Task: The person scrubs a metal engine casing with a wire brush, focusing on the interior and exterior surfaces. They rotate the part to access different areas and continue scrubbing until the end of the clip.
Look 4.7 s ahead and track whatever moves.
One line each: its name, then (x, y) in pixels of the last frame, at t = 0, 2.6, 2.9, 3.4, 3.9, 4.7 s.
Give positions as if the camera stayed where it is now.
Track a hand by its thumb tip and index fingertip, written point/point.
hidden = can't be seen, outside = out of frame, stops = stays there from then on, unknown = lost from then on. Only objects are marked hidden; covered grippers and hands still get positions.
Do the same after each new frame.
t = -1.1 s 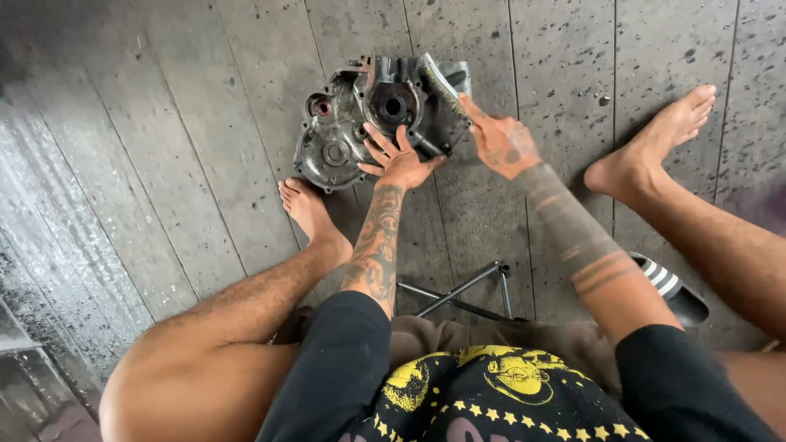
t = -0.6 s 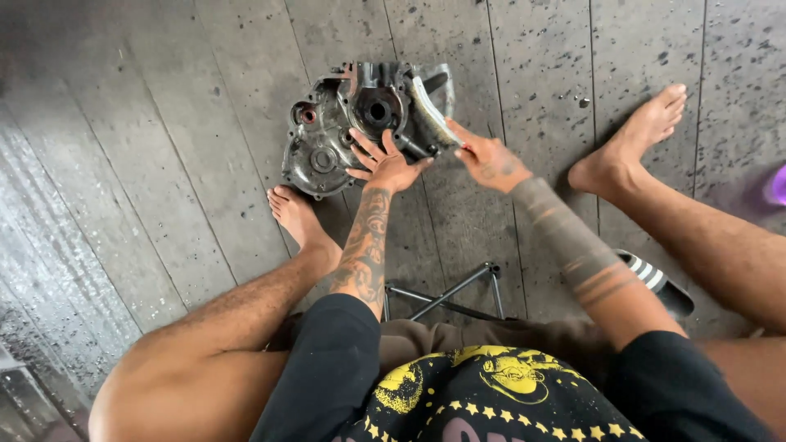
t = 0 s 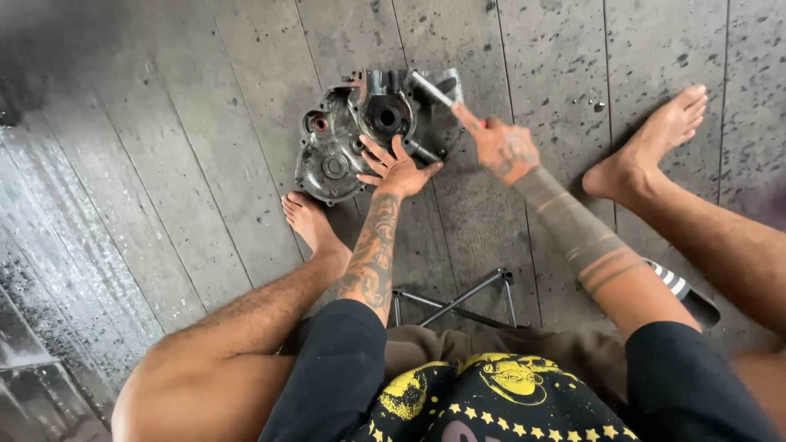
wire brush with red handle: (445, 98) (473, 68) (469, 65) (457, 70) (450, 91) (435, 68)
right hand: (470, 129)/(472, 116) (546, 59)/(506, 51) (536, 29)/(516, 37) (520, 9)/(547, 17) (512, 92)/(462, 75) (444, 108)/(450, 75)

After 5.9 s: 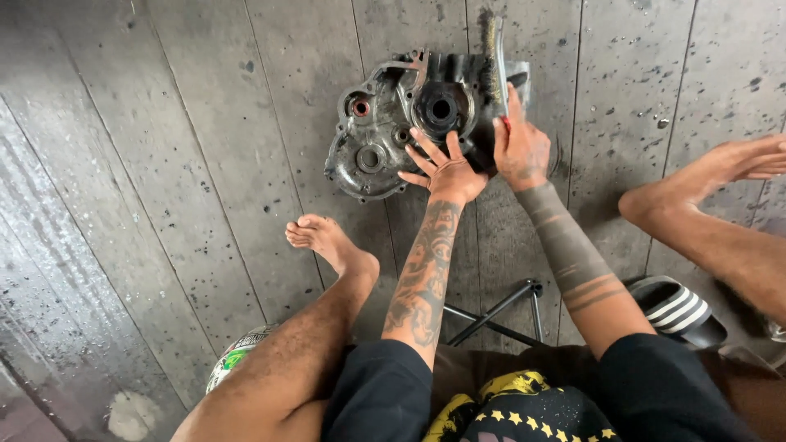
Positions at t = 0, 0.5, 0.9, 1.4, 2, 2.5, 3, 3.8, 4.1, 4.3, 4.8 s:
metal engine casing: (425, 122) (424, 122) (423, 126) (420, 123) (426, 124) (439, 152) (437, 158) (435, 161) (437, 156) (437, 160) (437, 150)
wire brush with red handle: (497, 74) (494, 86) (617, 83) (617, 110) (585, 102) (521, 119) (447, 155) (443, 146) (440, 150) (435, 103) (424, 78)
left hand: (496, 167)/(446, 132) (496, 164)/(446, 132) (498, 169)/(443, 132) (384, 86)/(337, 82) (369, 118)/(336, 99) (384, 165)/(357, 162) (367, 170)/(357, 165) stops
right hand: (508, 109)/(528, 79) (505, 124)/(514, 91) (592, 130)/(619, 99) (596, 149)/(614, 129) (569, 142)/(582, 123) (519, 177)/(531, 144) (466, 199)/(460, 162) (453, 189)/(452, 152) (447, 193)/(449, 156) (438, 157)/(442, 118) (441, 130)/(437, 92)

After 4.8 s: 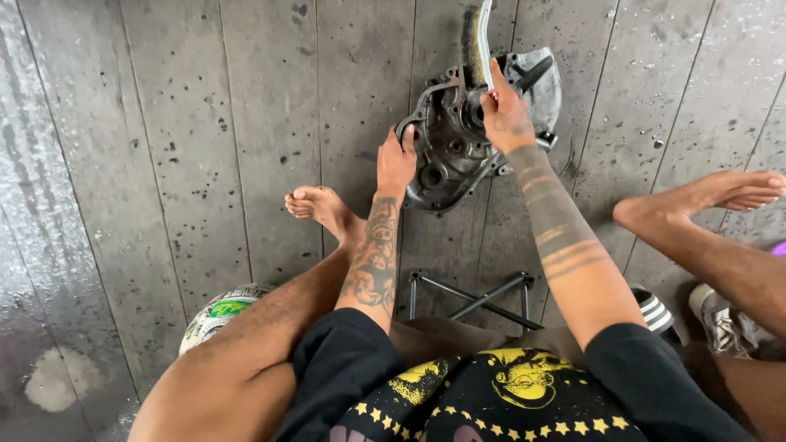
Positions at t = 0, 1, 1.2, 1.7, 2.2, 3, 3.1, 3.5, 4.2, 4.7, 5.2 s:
metal engine casing: (473, 126) (470, 128) (471, 126) (469, 125) (469, 132) (460, 148) (459, 147) (453, 140) (450, 132) stops
wire brush with red handle: (483, 52) (456, 56) (453, 98) (466, 67) (452, 64) (557, 121) (548, 137) (492, 102) (495, 120) (483, 56) (491, 79)
left hand: (407, 129)/(395, 127) (408, 127)/(395, 125) (407, 127)/(394, 124) (409, 128)/(398, 126) (411, 127)/(398, 123) (437, 85)/(420, 67) (435, 92)/(419, 64) (458, 128)/(437, 98) (457, 115)/(433, 86) stops
right hand: (486, 104)/(491, 66) (474, 110)/(471, 74) (465, 139)/(461, 101) (475, 123)/(478, 83) (468, 111)/(472, 73) (554, 173)/(573, 137) (546, 188)/(564, 152) (503, 154)/(507, 121) (505, 163)/(505, 130) (489, 116)/(497, 82) (497, 134)/(505, 98)

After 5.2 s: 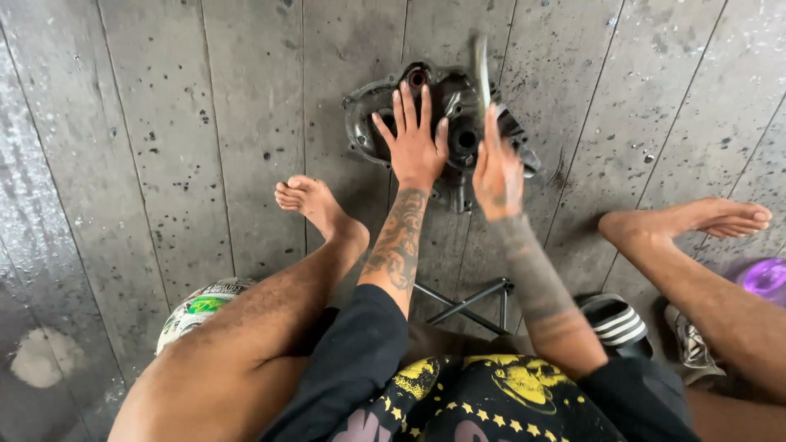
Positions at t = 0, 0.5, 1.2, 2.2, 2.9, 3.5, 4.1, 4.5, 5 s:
wire brush with red handle: (484, 88) (489, 100) (485, 118) (489, 115) (496, 77) (490, 92) (504, 108) (487, 98) (506, 45)
right hand: (486, 146)/(497, 110) (484, 150)/(496, 115) (478, 162)/(493, 125) (485, 160)/(499, 121) (487, 136)/(501, 99) (483, 146)/(497, 110) (498, 161)/(514, 124) (488, 146)/(498, 110) (501, 105)/(518, 65)

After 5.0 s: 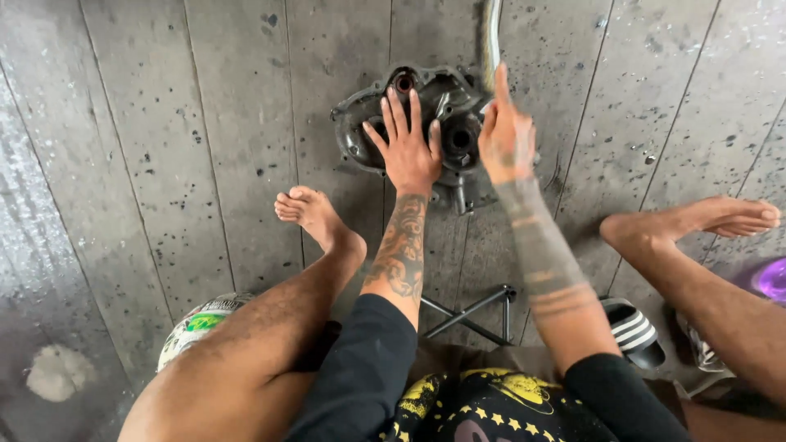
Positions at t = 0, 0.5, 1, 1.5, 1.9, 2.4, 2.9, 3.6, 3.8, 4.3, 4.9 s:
wire brush with red handle: (491, 52) (452, 69) (452, 101) (463, 127) (469, 126) (455, 136) (465, 119) (462, 116) (452, 137) (446, 136) (452, 129)
left hand: (435, 122)/(410, 91) (436, 121)/(409, 90) (434, 118)/(406, 88) (434, 115)/(407, 85) (429, 117)/(406, 87) (428, 136)/(385, 106) (440, 142)/(388, 108) (440, 145)/(390, 107) (439, 145)/(389, 107) (442, 143)/(385, 106) (440, 132)/(391, 102)
right hand: (491, 112)/(505, 72) (467, 124)/(469, 89) (466, 152)/(470, 119) (473, 175)/(477, 142) (483, 175)/(482, 142) (482, 179)/(474, 150) (477, 174)/(475, 143) (483, 169)/(479, 138) (478, 176)/(470, 145) (472, 182)/(462, 148) (476, 177)/(471, 145)

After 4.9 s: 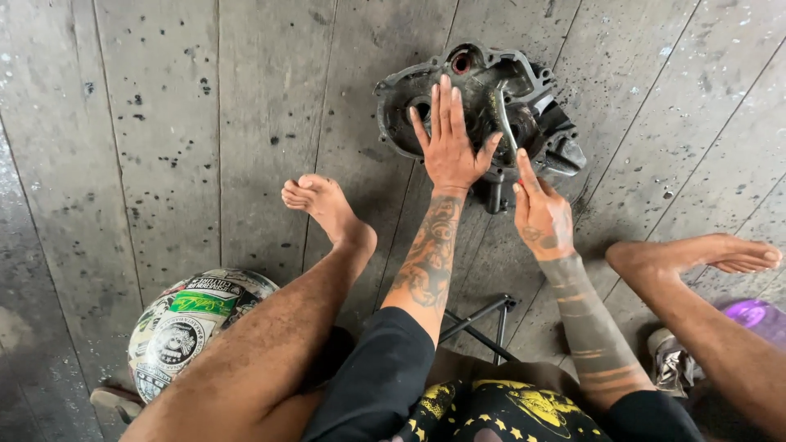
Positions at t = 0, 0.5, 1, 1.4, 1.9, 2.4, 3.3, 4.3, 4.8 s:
metal engine casing: (479, 120) (479, 120) (479, 124) (485, 126) (490, 139) (474, 136) (524, 179) (566, 247) (554, 323)
wire brush with red handle: (508, 131) (519, 129) (528, 127) (502, 151) (586, 178) (660, 262) (665, 253) (765, 275) (765, 277)
left hand: (503, 134)/(458, 90) (501, 132)/(457, 91) (499, 133)/(457, 89) (497, 133)/(457, 90) (485, 123)/(449, 90) (387, 103)/(370, 91) (458, 239)/(443, 219) (527, 287)/(524, 256) (549, 337)/(517, 298)
right hand: (522, 186)/(527, 153) (536, 183)/(538, 148) (532, 188)/(536, 150) (532, 192)/(534, 154) (606, 235)/(603, 192) (642, 310)/(676, 279) (640, 290)/(674, 266) (705, 311)/(767, 297) (707, 312)/(761, 296)

